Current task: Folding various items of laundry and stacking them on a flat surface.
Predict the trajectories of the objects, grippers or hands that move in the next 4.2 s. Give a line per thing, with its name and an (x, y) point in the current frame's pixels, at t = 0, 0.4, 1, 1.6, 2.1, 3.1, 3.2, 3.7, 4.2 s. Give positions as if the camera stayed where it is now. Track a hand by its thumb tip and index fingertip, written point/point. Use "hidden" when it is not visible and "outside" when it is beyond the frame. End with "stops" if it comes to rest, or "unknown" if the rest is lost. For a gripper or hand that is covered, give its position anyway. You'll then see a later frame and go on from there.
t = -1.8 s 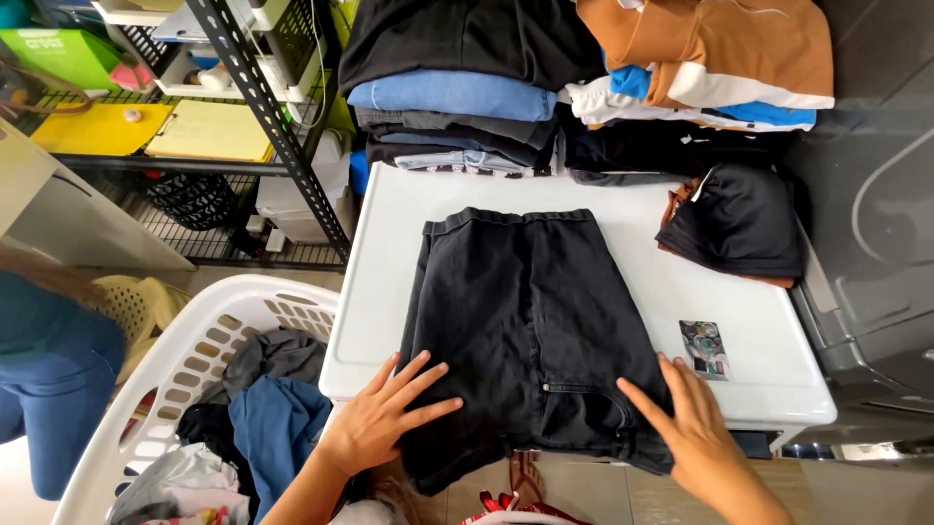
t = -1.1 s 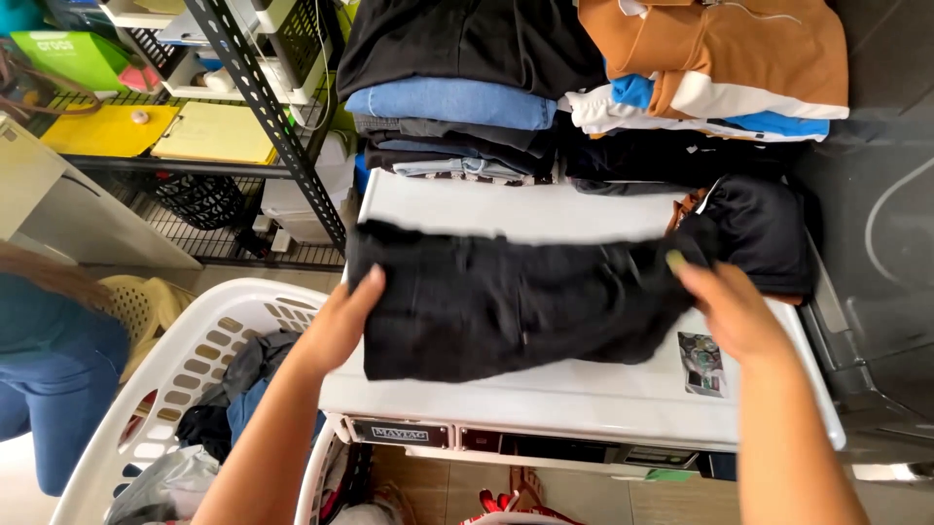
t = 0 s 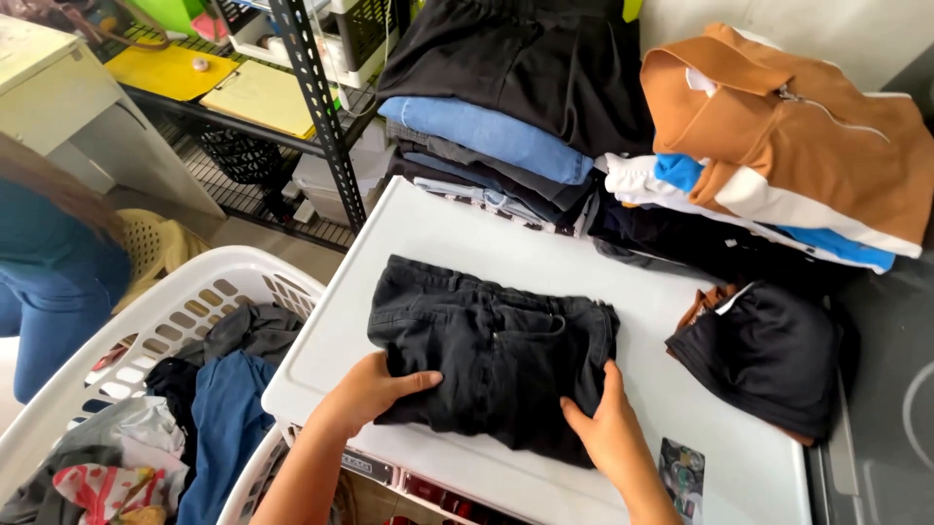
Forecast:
black denim pants: (493, 357) (476, 337) (543, 51) (543, 66) stops
floral print garment with white lining: (131, 437) (131, 437) (131, 437) (131, 437) (131, 437) (131, 437) (131, 437) (131, 437) (169, 394)
left hand: (440, 374)/(427, 374) (376, 311)/(384, 293) (436, 33)/outside (406, 202)/(398, 154) (386, 402)/(386, 368) outside outside outside outside/(208, 522)
right hand: (563, 397)/(612, 362) (573, 346)/(592, 302) (616, 51)/outside (485, 223)/(489, 187) (392, 437)/(384, 390) outside outside (256, 424)/(245, 422) (228, 428)/(241, 406)

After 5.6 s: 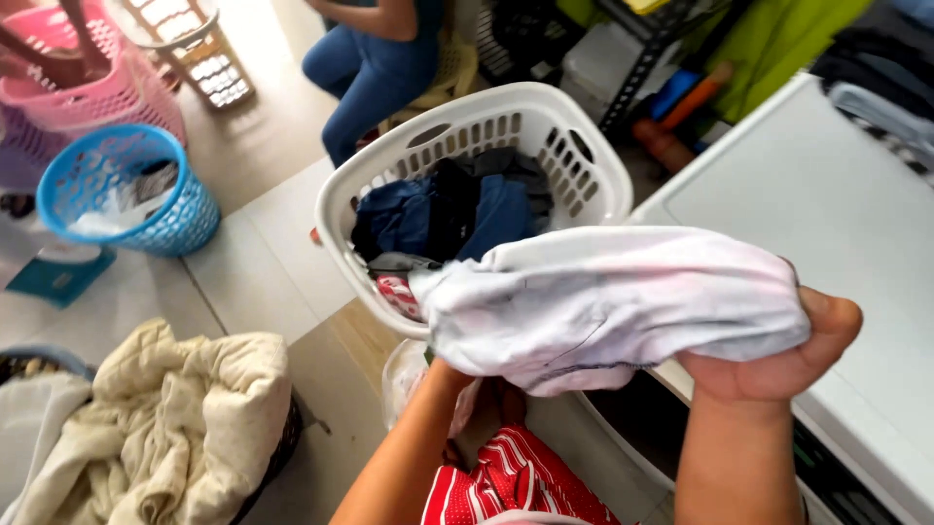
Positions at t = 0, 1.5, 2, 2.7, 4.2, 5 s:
floral print garment with white lining: (606, 306) (791, 391) (921, 373) outside (905, 327) outside
left hand: (508, 317)/(487, 281) (705, 316)/(697, 303) (707, 276)/(691, 251) (743, 177)/(740, 136) outside/(914, 164) outside
right hand: (814, 297)/(720, 258) outside outside outside outside outside

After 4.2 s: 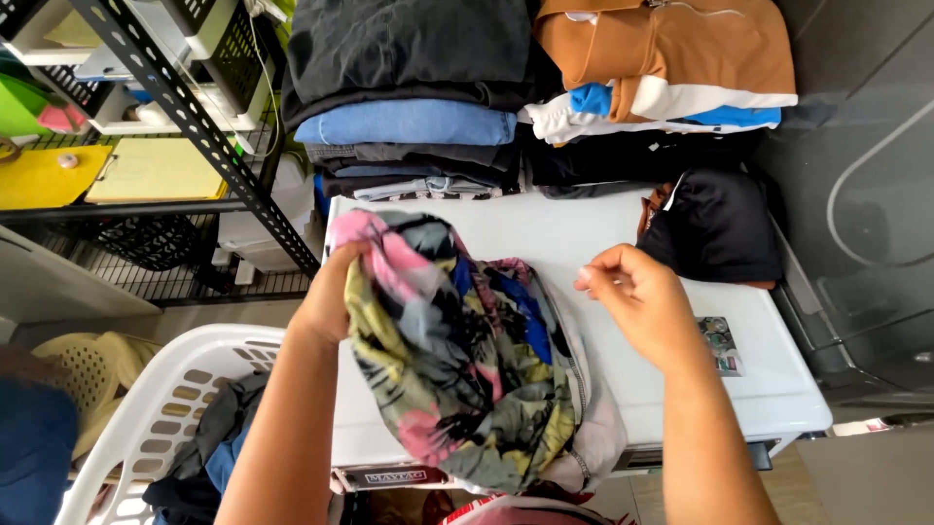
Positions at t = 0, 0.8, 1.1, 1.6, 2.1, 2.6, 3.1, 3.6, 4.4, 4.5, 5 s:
floral print garment with white lining: (474, 357) (502, 351) (542, 380) (524, 337) (495, 358) (484, 342) (503, 346) (518, 321) (532, 330) (529, 329) (526, 344)
left hand: (376, 244)/(390, 247) (472, 268)/(486, 273) (562, 383)/(573, 370) (419, 262)/(416, 271) (379, 333)/(349, 392) (390, 309)/(448, 310) (473, 330)/(436, 275) (363, 332)/(347, 286) (605, 464)/(605, 407) (605, 469)/(603, 414) (566, 395)/(565, 427)
right hand: (586, 274)/(587, 272) (569, 303)/(555, 307) (562, 292)/(546, 275) (701, 242)/(645, 241) (597, 327)/(606, 297) (586, 315)/(589, 303) (534, 378)/(559, 316) (690, 285)/(680, 274) (493, 343)/(475, 337) (495, 344)/(477, 335) (519, 360)/(505, 333)

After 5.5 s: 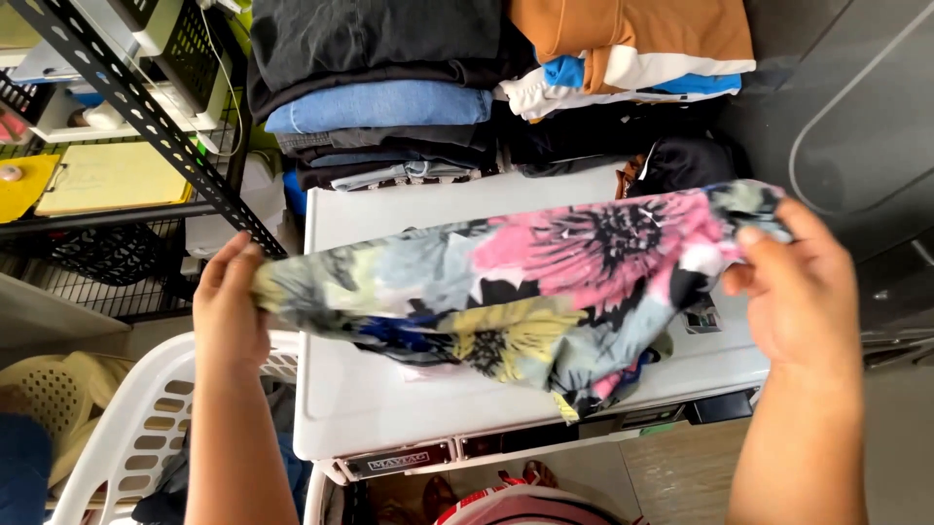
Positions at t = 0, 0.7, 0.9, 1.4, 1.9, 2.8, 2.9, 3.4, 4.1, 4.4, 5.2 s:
floral print garment with white lining: (525, 292) (529, 313) (492, 310) (503, 313) (536, 323) (448, 210) (439, 274) (469, 326) (497, 316) (482, 318) (474, 314)
left hand: (255, 249)/(248, 240) (497, 311)/(496, 314) (351, 276)/(359, 278) (486, 352)/(453, 303) (445, 316)/(465, 333) (293, 159)/(322, 116) (320, 249)/(340, 223) (327, 346)/(328, 346) (340, 310)/(327, 301) (438, 415)/(379, 372) (323, 343)/(340, 342)
right hand: (744, 231)/(746, 195) (580, 347)/(580, 263) (628, 316)/(620, 254) (593, 360)/(581, 350) (625, 356)/(607, 316) (646, 444)/(606, 327) (561, 406)/(525, 357) (628, 323)/(657, 302) (683, 280)/(655, 279) (610, 355)/(643, 365) (601, 353)/(583, 344)

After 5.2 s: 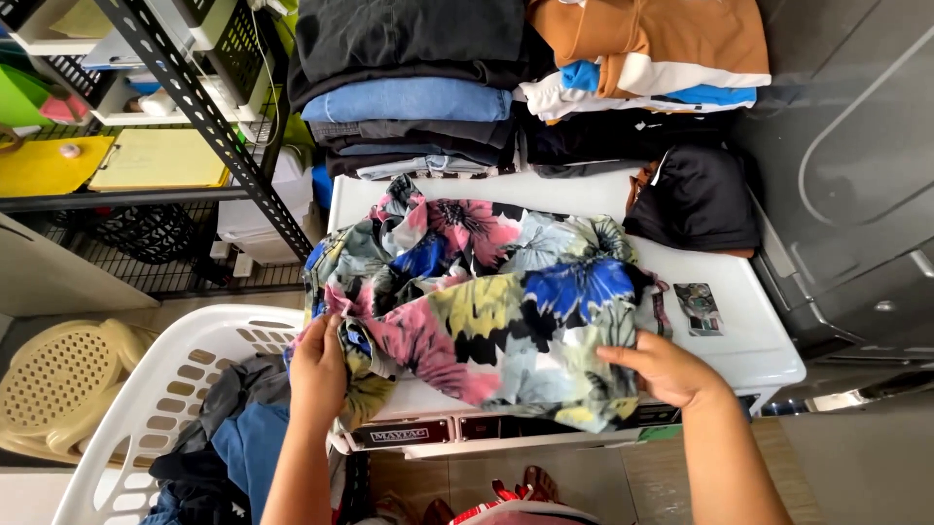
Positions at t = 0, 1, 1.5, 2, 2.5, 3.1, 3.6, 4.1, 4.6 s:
floral print garment with white lining: (479, 306) (469, 342) (473, 141) (496, 293) (488, 302) (488, 313) (485, 339) stops
left hand: (333, 322)/(349, 323) (266, 334)/(268, 330) (143, 147)/(110, 90) (289, 367)/(295, 319) (522, 318)/(503, 267) (520, 343)/(503, 286) (471, 315)/(463, 288) (483, 318)/(459, 272) (480, 319)/(455, 280)
right hand: (600, 353)/(584, 344) (695, 315)/(690, 310) (891, 109)/(894, 49) (707, 362)/(682, 351) (706, 311)/(695, 309) (624, 274)/(643, 265) (635, 269)/(613, 289) (631, 262)/(638, 241) (627, 302)/(613, 341)

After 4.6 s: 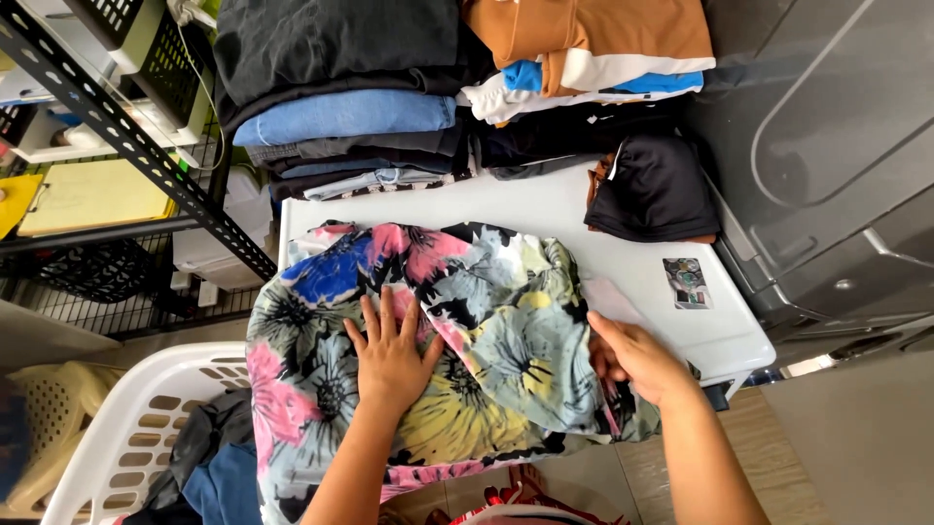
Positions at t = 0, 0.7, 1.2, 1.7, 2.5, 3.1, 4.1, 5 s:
floral print garment with white lining: (445, 357) (453, 366) (461, 366) (448, 350) (455, 349) (455, 345) (462, 348) (475, 346)
left hand: (443, 340)/(415, 302) (423, 346)/(419, 325) (358, 269)/(335, 283) (226, 247)/(220, 259) (333, 251)/(335, 226) (329, 308)/(279, 248) (290, 229)/(295, 229) (324, 302)/(314, 294)
right hand: (589, 310)/(580, 350) (634, 286)/(613, 279) (632, 341)/(623, 299) (687, 256)/(687, 239) (453, 231)/(450, 182) (430, 265)/(430, 231) (434, 259)/(437, 228) (434, 256)/(439, 230)

